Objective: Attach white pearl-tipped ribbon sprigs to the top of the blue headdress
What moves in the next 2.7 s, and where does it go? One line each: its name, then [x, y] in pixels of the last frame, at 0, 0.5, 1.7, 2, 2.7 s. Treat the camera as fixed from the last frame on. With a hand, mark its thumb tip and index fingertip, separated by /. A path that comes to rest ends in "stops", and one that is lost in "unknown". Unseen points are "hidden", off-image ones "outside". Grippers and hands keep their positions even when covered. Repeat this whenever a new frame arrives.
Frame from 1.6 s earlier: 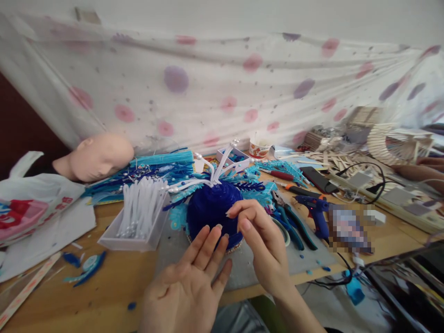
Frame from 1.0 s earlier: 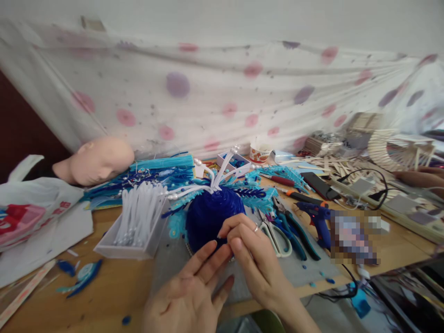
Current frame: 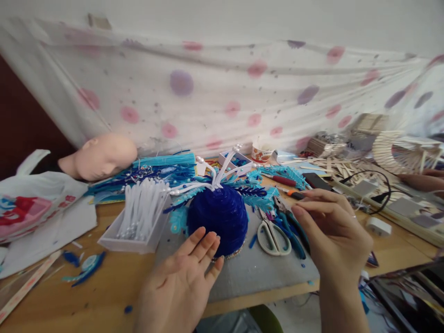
left hand: [181, 247]/[200, 229] [206, 252]/[218, 234] [214, 254]/[224, 236] [213, 253]/[222, 236] [173, 252]/[157, 242]
right hand: [294, 204]/[296, 206] [245, 235]/[245, 234] [237, 241]/[242, 247] [235, 237]/[238, 245] [256, 237]/[249, 259]

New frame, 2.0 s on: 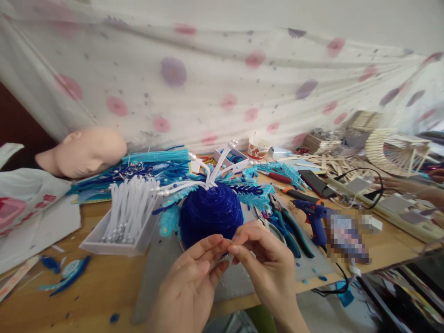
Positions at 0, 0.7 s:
left hand: [206, 259]/[216, 240] [160, 260]/[143, 250]
right hand: [229, 243]/[232, 251] [252, 241]/[244, 264]

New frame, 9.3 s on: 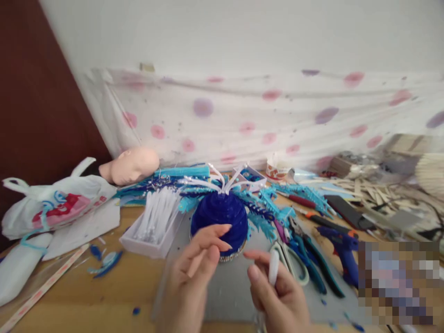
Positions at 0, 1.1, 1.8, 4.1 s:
white pearl-tipped ribbon sprig: hidden [261, 275] [227, 280] [226, 267]
left hand: [211, 234]/[218, 241] [227, 270]/[234, 266] [222, 272]/[226, 278] [215, 271]/[226, 271]

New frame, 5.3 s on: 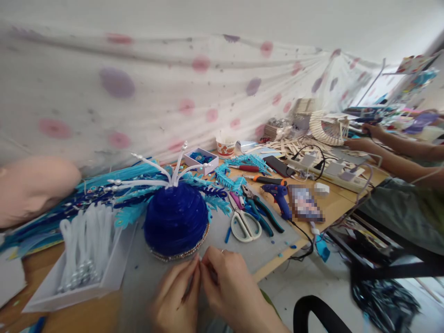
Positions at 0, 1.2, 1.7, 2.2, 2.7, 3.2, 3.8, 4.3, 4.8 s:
white pearl-tipped ribbon sprig: [201, 260] [200, 262] [197, 259] [190, 263] [189, 264] [193, 267] [192, 266] [201, 262] [236, 270]
left hand: [195, 268]/[199, 262] [195, 270]/[197, 267] [193, 265]/[196, 262] [184, 264]/[187, 268] [180, 259]/[184, 265] [179, 266]/[185, 268] [160, 268]/[167, 277] [165, 269]/[168, 291] [190, 278]/[194, 303]
right hand: [205, 266]/[208, 279] [202, 264]/[201, 280] [202, 265]/[200, 276] [202, 276]/[198, 279] [207, 291]/[198, 285] [206, 275]/[205, 283] [209, 269]/[199, 268] [209, 252]/[218, 261] [194, 259]/[206, 270]

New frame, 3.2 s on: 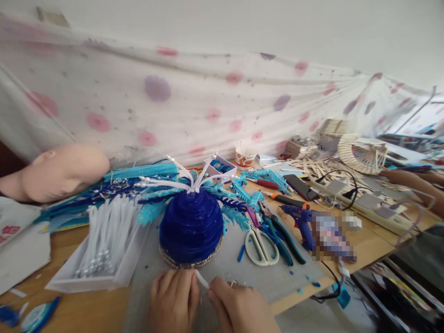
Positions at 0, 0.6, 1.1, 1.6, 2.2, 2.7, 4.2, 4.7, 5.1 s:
white pearl-tipped ribbon sprig: [203, 280] [202, 279] [216, 278] [255, 298] [255, 308] [246, 227] [221, 175] [217, 169] [215, 174]
left hand: [189, 276]/[195, 279] [172, 274]/[176, 286] [177, 276]/[178, 302] [202, 293]/[204, 324] [203, 285]/[208, 308] [196, 216]/[202, 236] [207, 171]/[206, 175] [202, 161]/[212, 158] [202, 199]/[208, 195]
right hand: [215, 292]/[213, 301] [219, 287]/[209, 284] [228, 270]/[234, 282] [210, 274]/[220, 289] [205, 276]/[219, 300] [207, 218]/[206, 221] [207, 180]/[201, 183] [204, 181]/[200, 181] [205, 182]/[202, 184]

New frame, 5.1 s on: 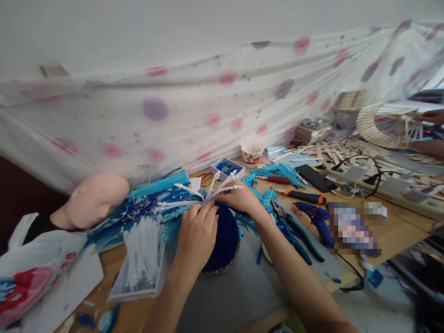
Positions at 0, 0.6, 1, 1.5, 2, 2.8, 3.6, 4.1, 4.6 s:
white pearl-tipped ribbon sprig: [223, 189] [224, 193] [225, 191] [226, 191] [225, 196] [221, 195] [216, 195] hidden hidden
right hand: [215, 196]/[213, 200] [218, 197]/[216, 198] [233, 200]/[227, 189] [270, 201]/[271, 178] [269, 178]/[262, 182] [232, 199]/[233, 197] [205, 181]/[201, 179] [192, 185]/[183, 183] [159, 204]/[179, 199]

